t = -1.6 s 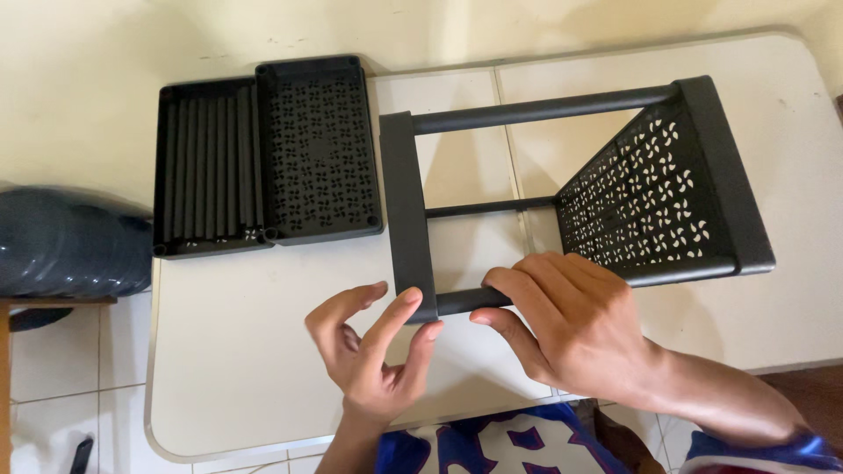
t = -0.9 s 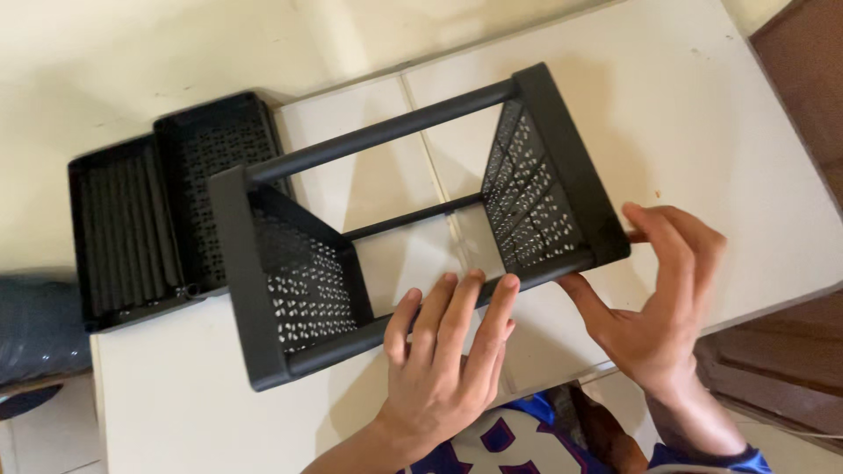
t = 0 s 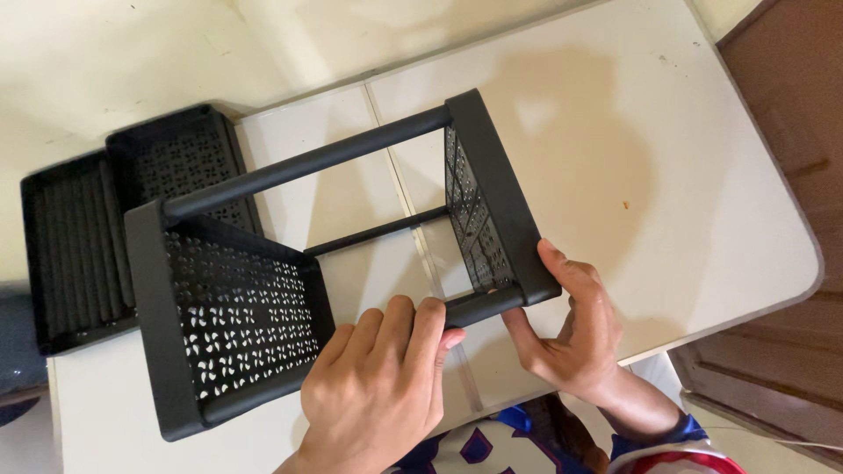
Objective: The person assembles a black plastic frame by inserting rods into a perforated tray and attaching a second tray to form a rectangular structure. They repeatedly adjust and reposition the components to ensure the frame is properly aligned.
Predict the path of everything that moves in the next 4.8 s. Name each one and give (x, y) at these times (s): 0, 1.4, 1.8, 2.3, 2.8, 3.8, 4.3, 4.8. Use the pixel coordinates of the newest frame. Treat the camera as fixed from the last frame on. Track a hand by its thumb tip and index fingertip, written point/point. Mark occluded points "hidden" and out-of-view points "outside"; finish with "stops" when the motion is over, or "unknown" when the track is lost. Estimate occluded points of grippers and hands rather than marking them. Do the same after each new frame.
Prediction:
left hand: (453, 327)/(425, 308) (493, 319)/(453, 295) (493, 322)/(461, 310) (476, 327)/(447, 293) (478, 318)/(433, 307) (478, 319)/(437, 292) (471, 323)/(438, 325) (473, 345)/(449, 294)

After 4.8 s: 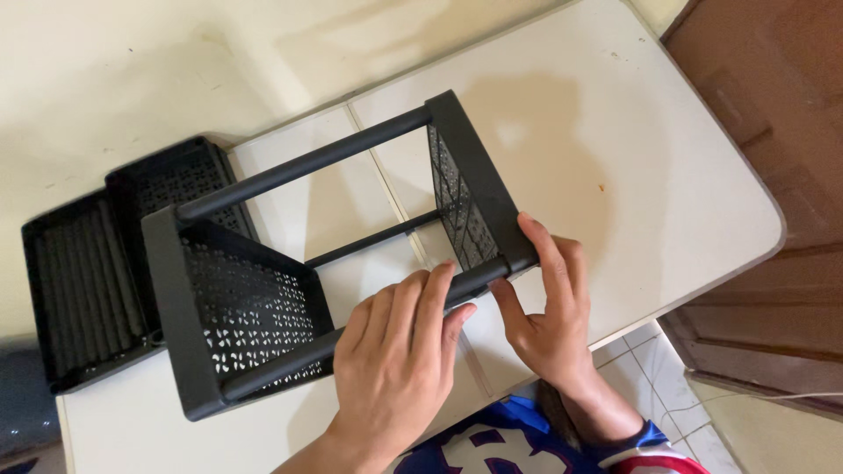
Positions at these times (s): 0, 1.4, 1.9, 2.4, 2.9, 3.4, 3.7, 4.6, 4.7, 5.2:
black plastic rack frame of two trays and rods: (349, 257) (317, 257) (315, 257) (308, 259) (317, 257) (324, 257) (346, 246) (368, 237) (371, 233) (383, 232)
left hand: (468, 308)/(441, 263) (268, 385)/(223, 379) (272, 386)/(225, 380) (271, 389)/(224, 379) (270, 390)/(224, 381) (286, 385)/(233, 378) (298, 380)/(209, 377) (329, 374)/(265, 371) (331, 374)/(273, 368) (338, 377)/(297, 363)
right hand: (499, 279)/(530, 219) (292, 372)/(307, 341) (287, 378)/(309, 360) (272, 386)/(267, 352) (279, 375)/(293, 349) (297, 367)/(282, 350) (411, 321)/(384, 328) (499, 301)/(495, 289) (504, 301)/(506, 286) (500, 291)/(508, 277)

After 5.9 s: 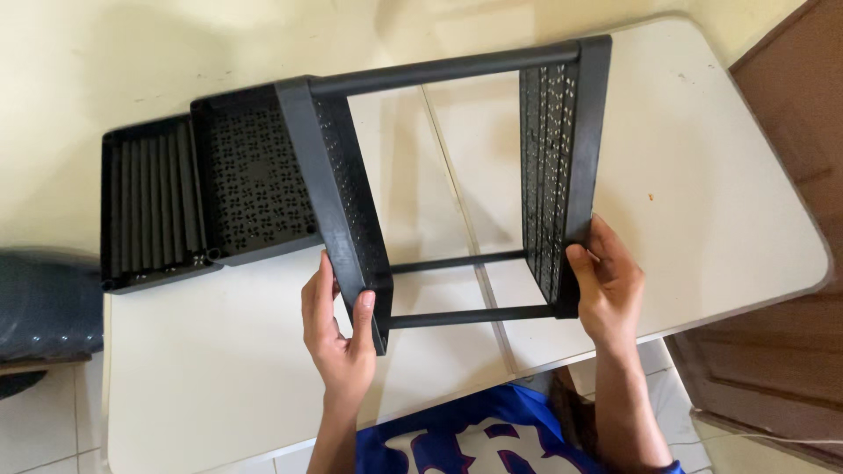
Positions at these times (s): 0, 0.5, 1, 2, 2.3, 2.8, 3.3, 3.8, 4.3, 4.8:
black plastic rack frame of two trays and rods: (450, 198) (451, 203) (448, 202) (439, 183) stops
left hand: (370, 292)/(327, 256) (364, 280)/(334, 237) (363, 273)/(338, 228) (394, 305)/(342, 253) (386, 301)/(343, 265) (375, 302)/(335, 264) (378, 301)/(338, 266) stops
right hand: (575, 249)/(585, 213) (564, 222)/(572, 191) (536, 227)/(557, 186) (447, 276)/(444, 254) (411, 303)/(403, 273) (414, 299)/(409, 275) (412, 299)/(407, 275) (410, 297)/(408, 273) (414, 296)/(419, 280) (415, 291)/(424, 289)

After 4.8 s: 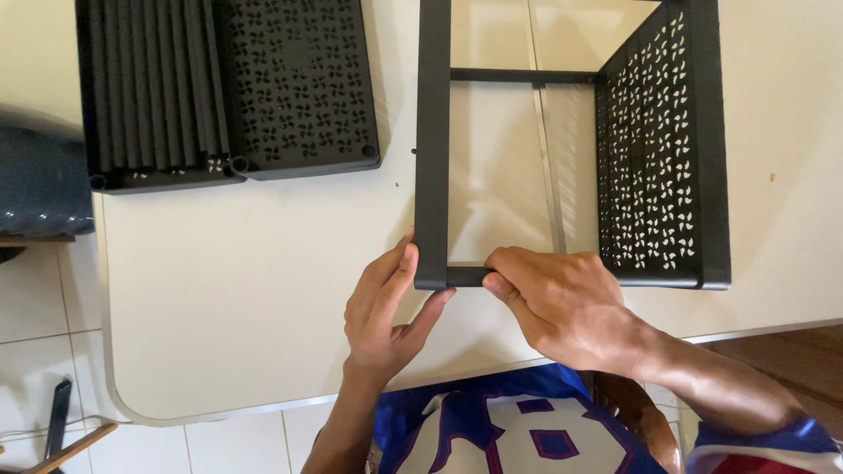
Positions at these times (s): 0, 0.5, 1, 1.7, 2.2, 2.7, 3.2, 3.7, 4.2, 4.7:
right hand: (493, 280)/(502, 276) (501, 261)/(520, 263) (496, 272)/(521, 269) (514, 253)/(526, 248) (511, 256)/(547, 279) (513, 290)/(526, 275) (505, 263)/(528, 262) (497, 269)/(534, 280) (503, 293)/(523, 280) (498, 262)/(514, 249)

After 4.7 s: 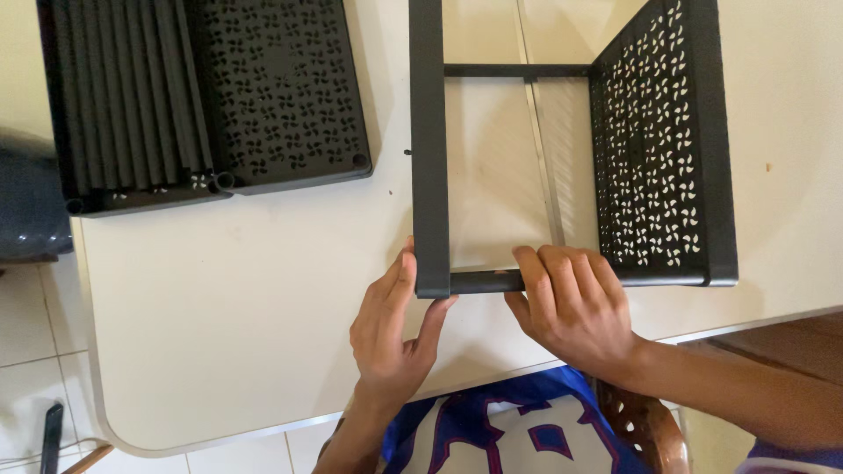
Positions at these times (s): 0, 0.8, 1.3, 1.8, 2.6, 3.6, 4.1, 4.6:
left hand: (452, 291)/(409, 248) (452, 292)/(410, 252) (455, 286)/(414, 249) (455, 283)/(414, 248) (455, 284)/(416, 246) (457, 288)/(421, 251) (456, 286)/(411, 257) (454, 290)/(425, 273)
right hand: (509, 271)/(527, 258) (495, 272)/(531, 281) (510, 274)/(529, 275) (493, 263)/(528, 282) (495, 290)/(512, 270) (488, 271)/(522, 275) (503, 279)/(511, 253) (488, 255)/(529, 279)

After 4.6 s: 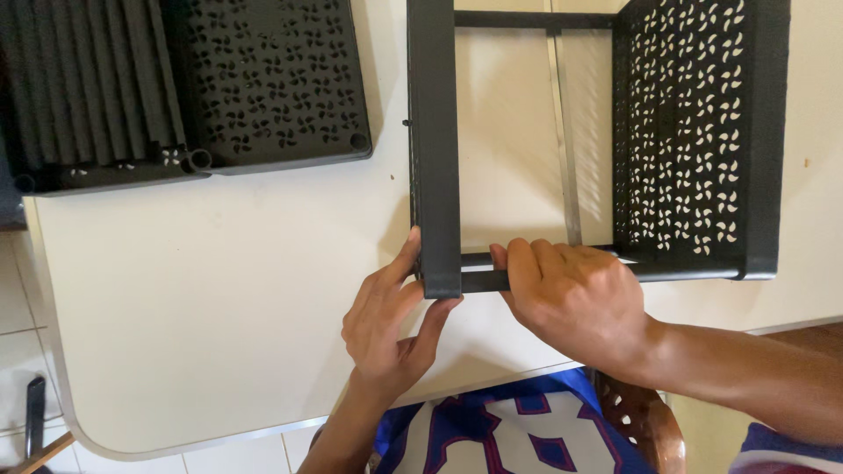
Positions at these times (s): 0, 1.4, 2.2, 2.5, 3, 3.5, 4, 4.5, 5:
black plastic rack frame of two trays and rods: (577, 118) (581, 123) (578, 121) (577, 122) (578, 121) (576, 120) (579, 124) (578, 114) (557, 90)
left hand: (459, 291)/(430, 273) (450, 289)/(431, 276) (446, 284)/(428, 275) (443, 285)/(427, 274) (440, 283)/(424, 272) (441, 286)/(426, 275) (436, 287)/(409, 271) (549, 291)/(576, 254) (633, 260)/(632, 217)
right hand: (497, 255)/(541, 285) (503, 288)/(527, 283) (503, 281)/(528, 258) (505, 279)/(527, 269) (498, 281)/(515, 253) (501, 286)/(515, 263) (500, 292)/(511, 257) (657, 265)/(688, 237) (672, 254)/(749, 213)

